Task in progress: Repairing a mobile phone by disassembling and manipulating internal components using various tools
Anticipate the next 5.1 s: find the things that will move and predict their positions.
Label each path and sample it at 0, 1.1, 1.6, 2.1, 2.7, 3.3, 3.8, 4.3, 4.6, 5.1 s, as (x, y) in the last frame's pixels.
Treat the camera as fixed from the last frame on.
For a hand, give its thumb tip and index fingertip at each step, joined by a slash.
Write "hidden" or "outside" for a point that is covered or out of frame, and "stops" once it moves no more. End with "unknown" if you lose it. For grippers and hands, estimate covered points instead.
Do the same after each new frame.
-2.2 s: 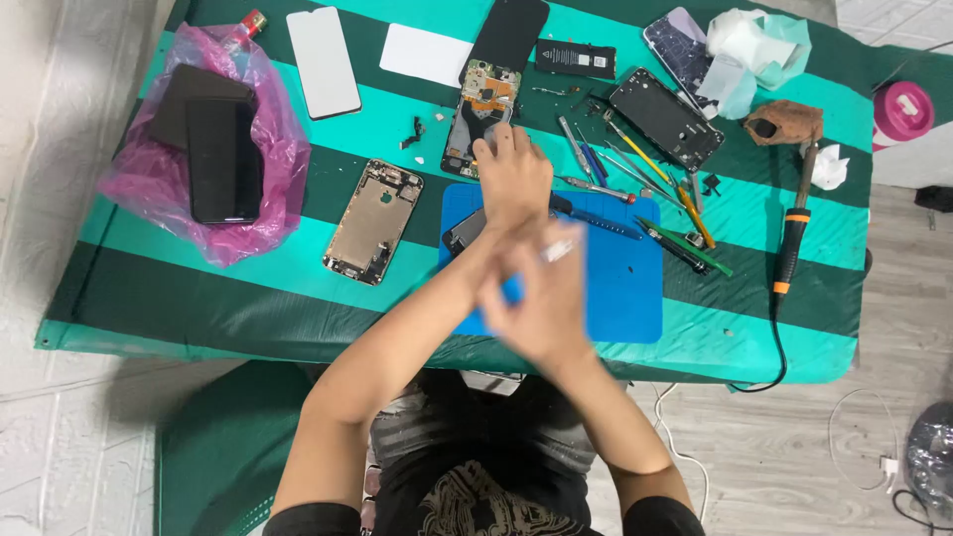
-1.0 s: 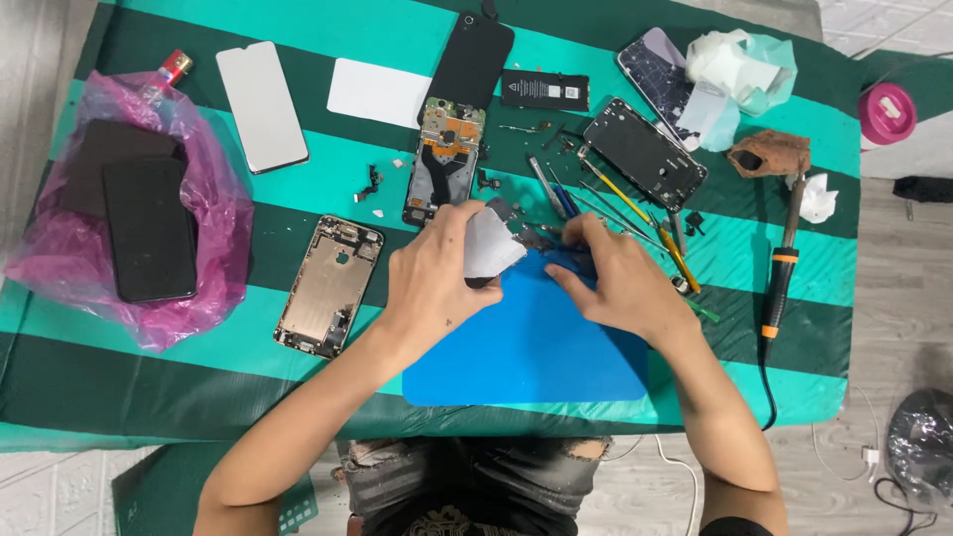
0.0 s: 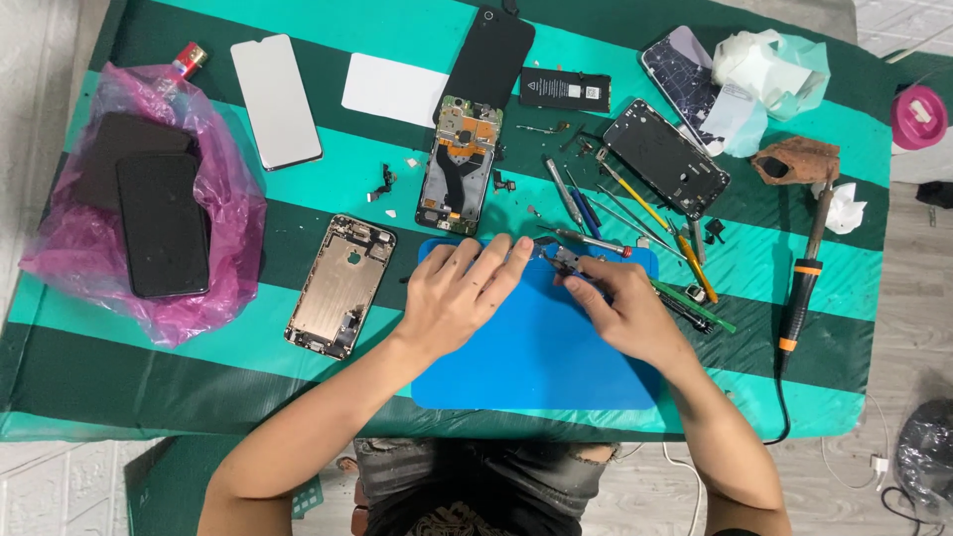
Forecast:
phone screen assembly with grey metal backing: (499, 262) (519, 258) (519, 256) (514, 264) (509, 275) (520, 272) (521, 274) (520, 288) (525, 298) (506, 329)
blue-handled flush cutters: (570, 265) (579, 271) (578, 259) (579, 256) (588, 262) (588, 277) (587, 278) (590, 287) (593, 293) (592, 306)
left hand: (503, 266)/(526, 241) (498, 268)/(521, 225) (501, 267)/(520, 226) (507, 271)/(511, 220) (514, 276)/(514, 226) (509, 280)/(534, 240) (506, 283)/(536, 247) (519, 310)/(541, 242) (518, 334)/(546, 247) (511, 359)/(553, 280)
right hand: (565, 270)/(573, 300) (576, 277)/(596, 293) (581, 264)/(593, 258) (606, 255)/(586, 232) (606, 253)/(583, 229) (584, 265)/(570, 238) (588, 276)/(576, 255) (594, 291)/(589, 271) (591, 278)/(589, 273) (597, 281)/(593, 281)

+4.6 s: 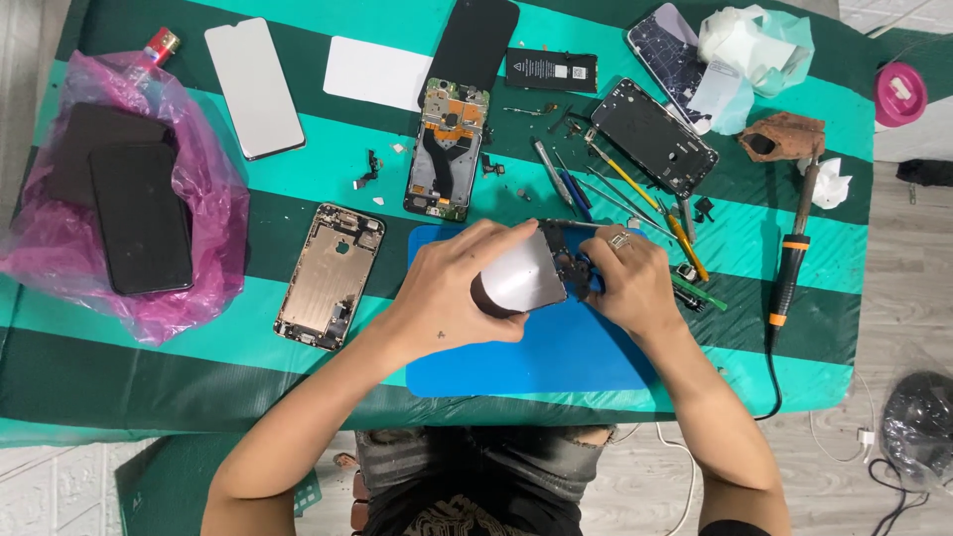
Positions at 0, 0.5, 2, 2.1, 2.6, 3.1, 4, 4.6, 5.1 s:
phone screen assembly with grey metal backing: (520, 275) (503, 303) (482, 198) (476, 197) (450, 187) (402, 153) (334, 129) stops
blue-handled flush cutters: (587, 274) (586, 288) (564, 312) (570, 312) (579, 299) (578, 286) (566, 295) (563, 311) (560, 319)
left hand: (514, 315)/(539, 226) (508, 340)/(547, 259) (486, 224)/(486, 179) (478, 229)/(473, 160) (453, 222)/(436, 142) (424, 197)/(369, 97) (465, 299)/(473, 260) (513, 394)/(527, 367) (504, 408)/(514, 389)
right hand: (584, 259)/(582, 254) (591, 261)/(586, 261) (527, 333)/(568, 332) (536, 327)/(566, 334) (595, 287)/(583, 274) (589, 271)/(584, 267) (573, 318)/(581, 274) (566, 327)/(580, 307) (568, 339)/(569, 306)

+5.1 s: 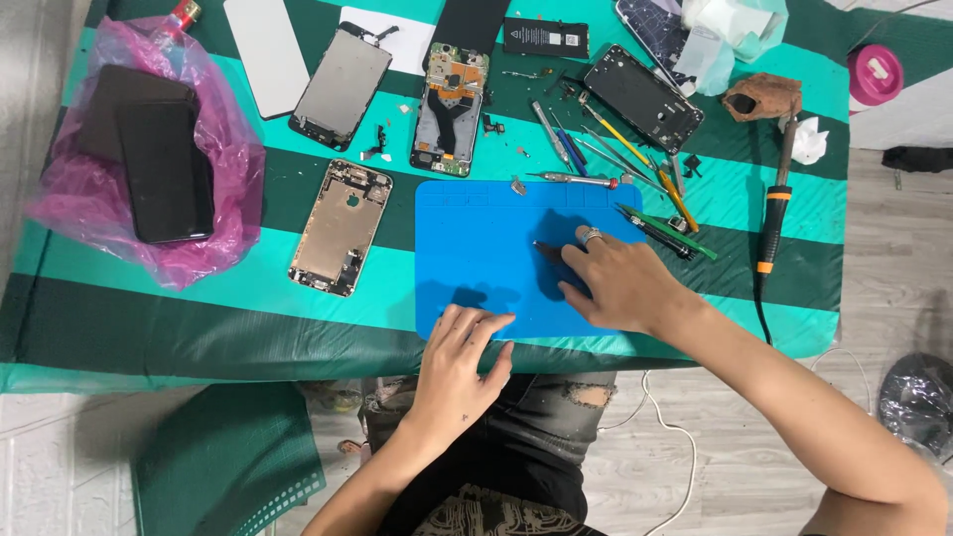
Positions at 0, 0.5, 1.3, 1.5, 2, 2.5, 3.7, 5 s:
blue-handled flush cutters: (555, 258) (551, 290) (454, 242) (455, 239) (420, 205) stops
silver metal tweezers: (619, 159) (619, 159) (619, 159) (619, 159) (619, 159) hidden (498, 255) (506, 188)
left hand: (505, 341)/(514, 321) (551, 355)/(545, 319) (480, 264)/(460, 210) (477, 256)/(465, 209) (588, 179)/(604, 173) (602, 144)/(650, 129) (478, 271)/(493, 251) (492, 191)/(502, 182)
right hand: (564, 283)/(565, 256) (539, 310)/(550, 316) (718, 268)/(716, 263) (707, 268)/(710, 265) (705, 267)/(706, 255) (696, 266)/(706, 246) (700, 266)/(699, 264) (545, 254)/(550, 252)

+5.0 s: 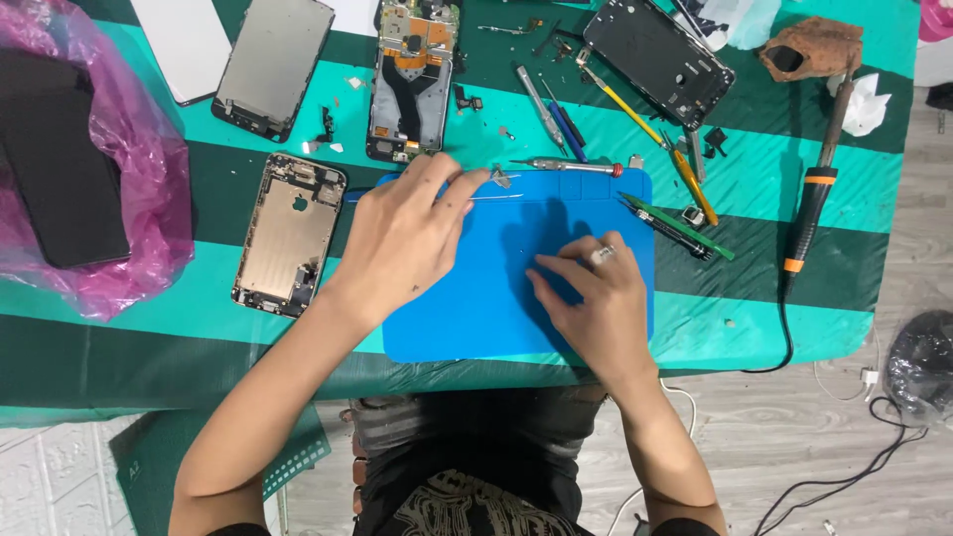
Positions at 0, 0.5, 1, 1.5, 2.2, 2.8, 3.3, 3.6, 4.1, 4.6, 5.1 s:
silver metal tweezers: (484, 194) (477, 198) (465, 221) (518, 261) (553, 323) (539, 279) (537, 252) (540, 247) (549, 254) (541, 240) (539, 244)
tiny dark phone component: hidden (522, 265) (578, 237) (617, 216) (636, 238) (628, 214) (614, 195) (609, 195) (602, 195) (602, 198) (613, 208)
left hand: (466, 196)/(480, 183) (463, 201)/(478, 185) (547, 244)/(536, 203) (605, 226)/(661, 178) (607, 261)/(677, 279) (625, 209)/(670, 197) (610, 197)/(650, 158) (595, 198)/(638, 155) (584, 197)/(631, 174) (590, 196)/(626, 117) (612, 191)/(658, 114)
right hand: (535, 265)/(542, 265) (522, 247)/(525, 253) (576, 255)/(582, 248) (611, 222)/(613, 217) (625, 237)/(628, 231) (620, 210)/(625, 211) (607, 192)/(613, 193) (602, 195)/(605, 199) (593, 201)/(596, 195) (590, 203)/(608, 186) (593, 215)/(624, 193)

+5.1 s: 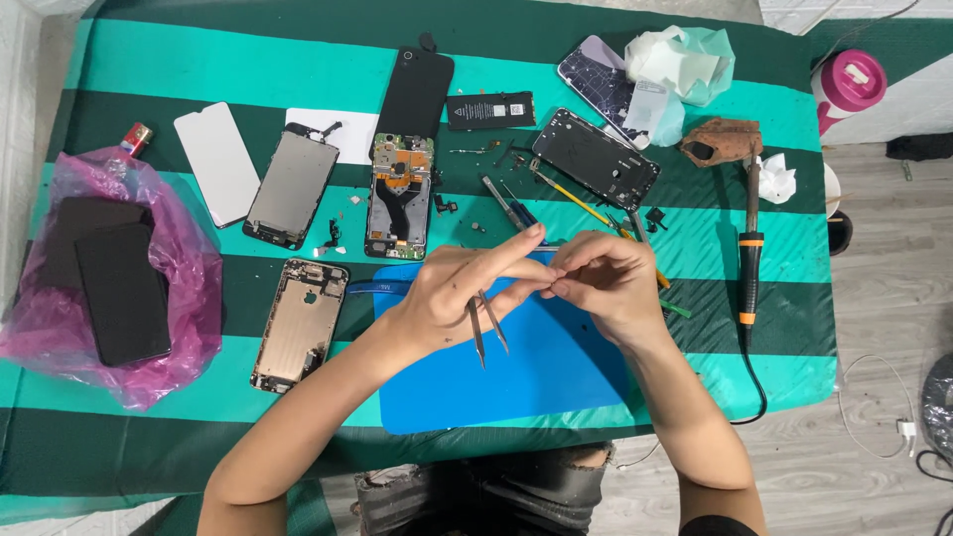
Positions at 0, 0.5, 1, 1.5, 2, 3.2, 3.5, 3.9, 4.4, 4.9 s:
silver metal tweezers: (484, 319) (494, 338) (508, 353) (479, 307) (486, 312) (510, 344) (504, 340) (498, 330) (497, 317) (503, 335)
tiny dark phone component: (552, 284) (555, 282) (572, 294) (554, 294) (555, 312) (554, 321) (548, 320) (561, 317) stops
left hand: (538, 274)/(549, 222) (526, 273)/(559, 261) (532, 288)/(582, 288) (541, 291)/(545, 220) (546, 310)/(560, 229) (537, 316)/(577, 251) (535, 315)/(578, 252) (545, 316)/(565, 230) (553, 308)/(548, 204) (550, 309)/(547, 226)
right hand: (541, 290)/(563, 271) (546, 285)/(564, 274) (547, 285)/(565, 276) (546, 293)/(567, 272) (547, 317)/(577, 257) (550, 321)/(591, 229) (544, 326)/(583, 234) (556, 324)/(624, 218) (553, 314)/(655, 283) (552, 311)/(644, 308)

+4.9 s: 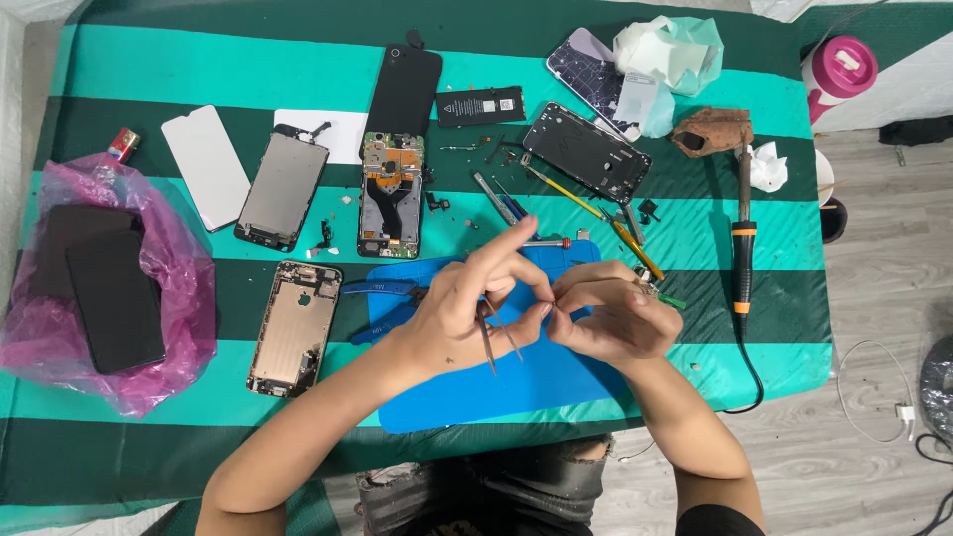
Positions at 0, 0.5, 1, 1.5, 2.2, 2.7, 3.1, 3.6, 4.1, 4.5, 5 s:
silver metal tweezers: (494, 331) (511, 349) (489, 327) (496, 338) (501, 328) (498, 325) (484, 320) (498, 318) (498, 314) (486, 323) (496, 330)
tiny dark phone component: (552, 304) (547, 309) (547, 301) (541, 281) (535, 280) (532, 280) (540, 271) (529, 278) (523, 280) (532, 281) (535, 290)
left hand: (541, 303)/(534, 220) (538, 305)/(562, 283) (530, 300)/(539, 220) (522, 280)/(564, 300) (523, 288)/(566, 309) (518, 277)/(542, 280) (513, 274)/(529, 277) (512, 272)/(523, 269) (516, 287)/(518, 265) (504, 271)/(525, 276) (521, 284)/(529, 281)
right hand: (544, 305)/(634, 299) (536, 305)/(618, 304) (540, 306)/(625, 301) (532, 293)/(535, 275) (525, 289)/(535, 278) (526, 274)/(534, 274) (526, 272)/(537, 269) (520, 281)/(531, 280) (516, 278)/(527, 276) (520, 284)/(532, 281) (524, 293)/(536, 287)

